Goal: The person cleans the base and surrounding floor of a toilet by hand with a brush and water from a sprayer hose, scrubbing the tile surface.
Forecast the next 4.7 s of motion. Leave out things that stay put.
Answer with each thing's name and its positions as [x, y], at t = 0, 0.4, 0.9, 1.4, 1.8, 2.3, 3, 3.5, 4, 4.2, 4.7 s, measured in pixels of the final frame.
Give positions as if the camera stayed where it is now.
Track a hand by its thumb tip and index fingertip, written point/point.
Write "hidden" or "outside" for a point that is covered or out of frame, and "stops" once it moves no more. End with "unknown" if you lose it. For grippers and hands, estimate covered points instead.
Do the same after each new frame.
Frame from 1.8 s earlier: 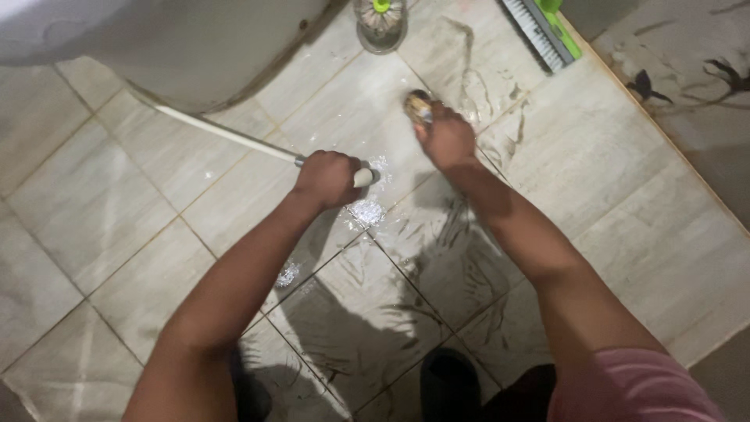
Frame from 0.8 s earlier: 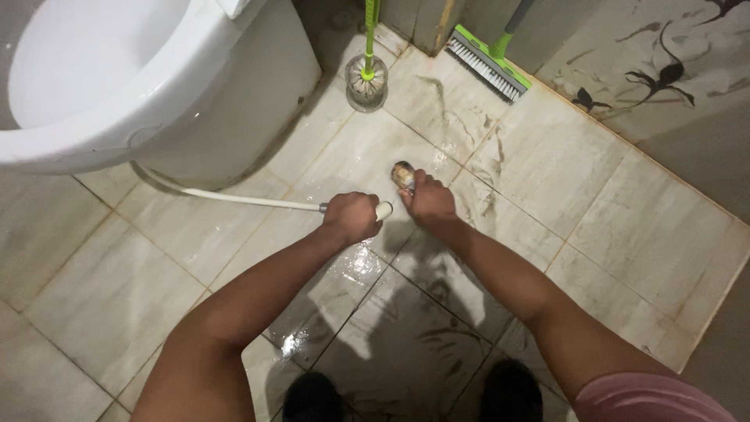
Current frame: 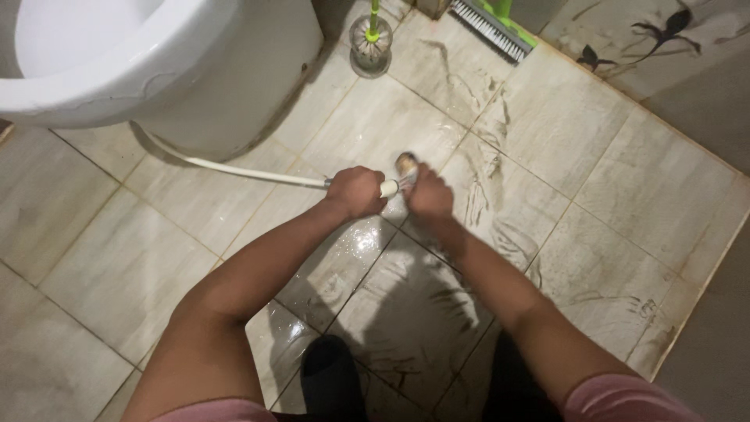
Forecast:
white bidet sprayer with hose: [375, 188] [373, 186] [369, 188] [371, 189] [373, 183] [375, 173] [363, 145] [359, 131] [352, 116] [348, 107] [349, 117]
hand scrub brush: [409, 171] [408, 189] [394, 190] [428, 161] [401, 205] [435, 159] [406, 152] [426, 137] [403, 99] [417, 68] [373, 94]
left hand: [382, 199]/[376, 193] [380, 198]/[373, 190] [382, 201]/[374, 192] [378, 202]/[370, 193] [386, 198]/[373, 189] [386, 183]/[378, 176] [370, 154]/[365, 145] [365, 139]/[363, 134] [365, 120]/[358, 115] [360, 114]/[350, 107] [362, 127]/[353, 121]
right hand: [406, 181]/[424, 169] [401, 204]/[419, 185] [388, 206]/[405, 181] [420, 173]/[443, 155] [397, 222]/[412, 200] [428, 173]/[448, 159] [409, 164]/[420, 147] [428, 153]/[441, 134] [405, 116]/[416, 95] [416, 86]/[429, 65] [381, 113]/[381, 86]

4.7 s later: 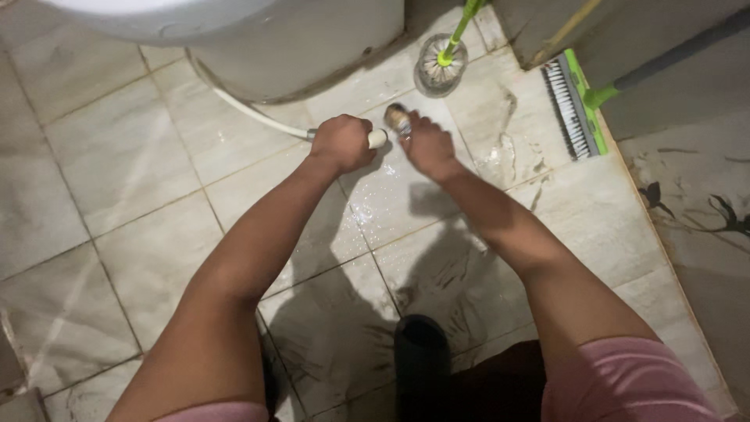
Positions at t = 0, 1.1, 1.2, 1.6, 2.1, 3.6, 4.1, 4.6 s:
white bidet sprayer with hose: [363, 138] [379, 156] [382, 160] [393, 175] [404, 183] [397, 158] [399, 149] [404, 148]
hand scrub brush: [401, 122] [426, 178] [439, 178] [452, 154] [461, 191] [478, 141] [477, 155] [468, 113]
left hand: [372, 154]/[366, 143] [386, 172]/[381, 161] [390, 176]/[384, 166] [398, 191]/[394, 181] [408, 198]/[405, 189] [405, 172]/[399, 163] [410, 164]/[404, 151] [414, 163]/[408, 152]
right hand: [399, 143]/[412, 118] [429, 195]/[443, 167] [440, 197]/[455, 168] [445, 171]/[472, 150] [455, 207]/[476, 191] [464, 157]/[493, 141] [466, 172]/[495, 151] [459, 131]/[484, 114]

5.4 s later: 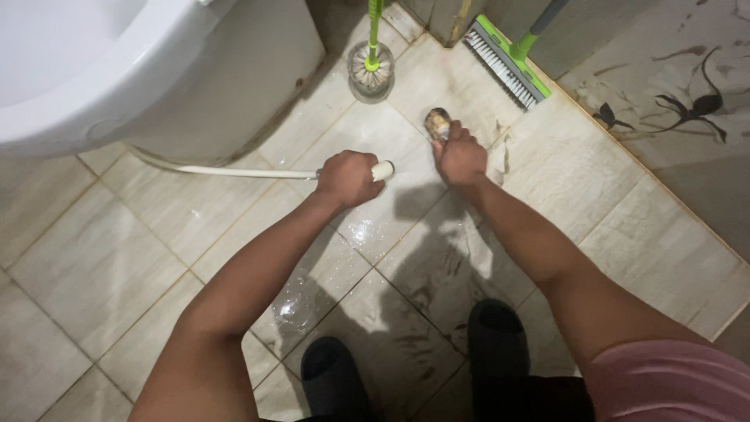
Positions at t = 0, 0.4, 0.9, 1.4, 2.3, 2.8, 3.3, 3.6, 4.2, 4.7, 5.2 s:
white bidet sprayer with hose: [368, 172] [353, 177] [300, 187] [276, 198] [270, 160] [270, 158] [277, 135] [278, 133] [294, 121] [301, 111] [306, 112]
hand scrub brush: [439, 127] [393, 175] [379, 137] [354, 183] [335, 168] [320, 122] [343, 102] [316, 91] [354, 74] [355, 45] [418, 67]
green toilet brush in clear holder: [371, 64] [371, 64] [371, 64] [371, 64] [371, 64] [371, 64] [371, 64] [371, 64] [371, 64] [390, 2] [418, 25]
left hand: [379, 183]/[373, 176] [363, 190]/[355, 184] [310, 201]/[304, 194] [287, 211]/[280, 203] [277, 171]/[273, 166] [284, 167]/[277, 160] [289, 141]/[281, 139] [291, 139]/[282, 135] [308, 128]/[300, 124] [317, 118]/[308, 113] [321, 122]/[312, 117]
right hand: [434, 145]/[457, 124] [396, 191]/[409, 164] [375, 156]/[394, 135] [356, 199]/[371, 180] [332, 183]/[348, 156] [322, 139]/[337, 111] [341, 118]/[357, 91] [317, 110]/[327, 74] [361, 94]/[364, 55] [360, 67]/[364, 29] [411, 48]/[462, 13]

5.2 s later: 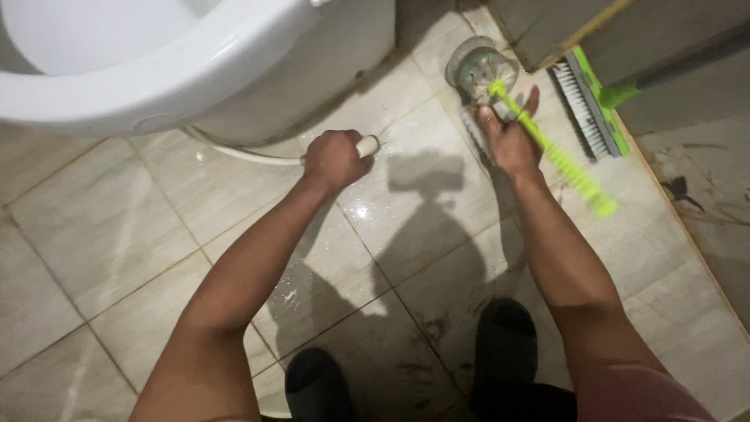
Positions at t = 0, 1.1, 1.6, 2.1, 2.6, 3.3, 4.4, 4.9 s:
white bidet sprayer with hose: [354, 149] [374, 139] [374, 134] [373, 134] [375, 140] [351, 177] [351, 163] [354, 185]
hand scrub brush: [483, 127] [459, 118] [464, 107] [463, 113] [462, 130] [387, 171] [390, 177] [386, 178]
green toilet brush in clear holder: [496, 87] [482, 82] [474, 62] [465, 70] [463, 80] stops
left hand: [367, 163]/[359, 153] [389, 153]/[380, 145] [389, 147]/[380, 136] [386, 146]/[379, 138] [386, 153]/[379, 144] [363, 193]/[358, 181] [366, 176]/[357, 167] [360, 200]/[356, 190]
right hand: [481, 107]/[545, 83] [474, 79]/[477, 85] [462, 62]/[466, 62] [462, 82]/[485, 59] [461, 109]/[484, 87] [384, 176]/[397, 161] [377, 137]/[379, 138] [389, 192]/[387, 161]

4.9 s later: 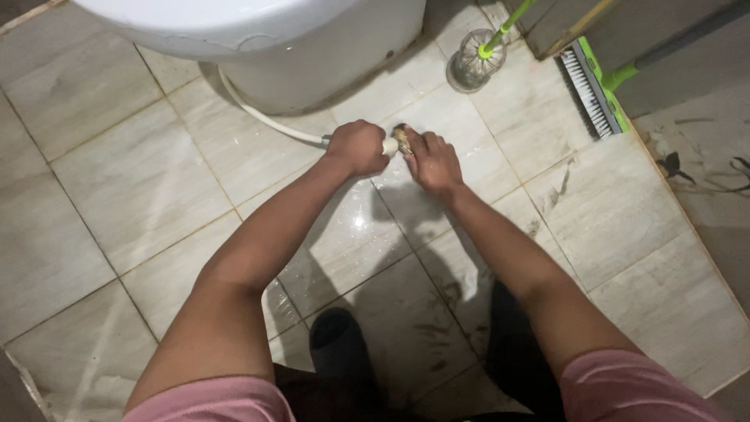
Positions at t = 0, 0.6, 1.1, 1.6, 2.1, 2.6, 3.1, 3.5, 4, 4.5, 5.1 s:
white bidet sprayer with hose: [375, 145] [347, 148] [346, 139] [372, 110] [369, 106] [365, 102] [366, 103] [365, 105] stops
hand scrub brush: [405, 143] [383, 124] [424, 124] [401, 131] [419, 68] [403, 87] [408, 113] [407, 63] [408, 127] [400, 89] [406, 96]
left hand: [381, 160]/[376, 152] [357, 163]/[351, 153] [356, 154]/[350, 145] [386, 123]/[375, 113] [379, 116]/[372, 111] [378, 113]/[369, 107] [377, 113]/[369, 108] [378, 116]/[369, 110] stops
right hand: [407, 157]/[407, 126] [379, 141]/[393, 111] [421, 140]/[437, 110] [400, 146]/[412, 116] [412, 90]/[431, 56] [402, 108]/[415, 73] [408, 129]/[417, 95] [404, 82]/[415, 48] [409, 146]/[416, 111] [400, 106]/[410, 71] [408, 115]/[416, 78]

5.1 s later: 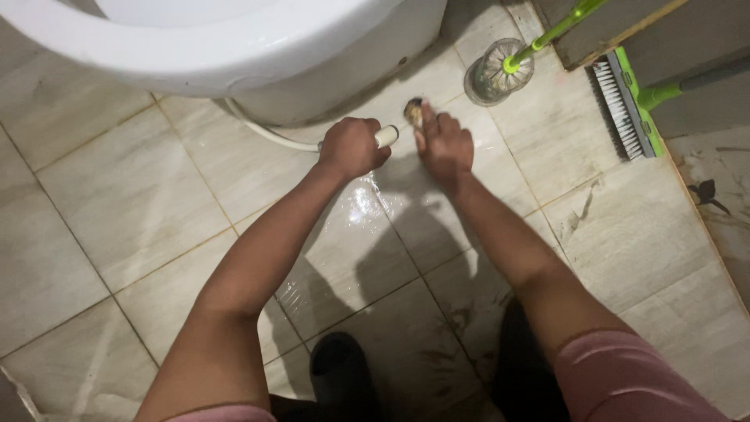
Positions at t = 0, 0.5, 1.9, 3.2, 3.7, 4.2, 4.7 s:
white bidet sprayer with hose: [373, 140] [372, 139] [337, 154] [308, 161] [323, 156] [328, 139] [314, 146]
hand scrub brush: [416, 118] [421, 124] [404, 105] [370, 148] [393, 104] [378, 92] [335, 120]
left hand: [385, 151]/[375, 143] [385, 151]/[375, 144] [350, 166]/[341, 155] [322, 171]/[316, 162] [339, 168]/[331, 157] [344, 148]/[335, 141] [335, 156]/[322, 145]
right hand: [418, 138]/[428, 101] [421, 143]/[431, 108] [398, 121]/[421, 90] [374, 160]/[376, 134] [400, 118]/[399, 90] [383, 108]/[384, 81] [359, 132]/[338, 110]

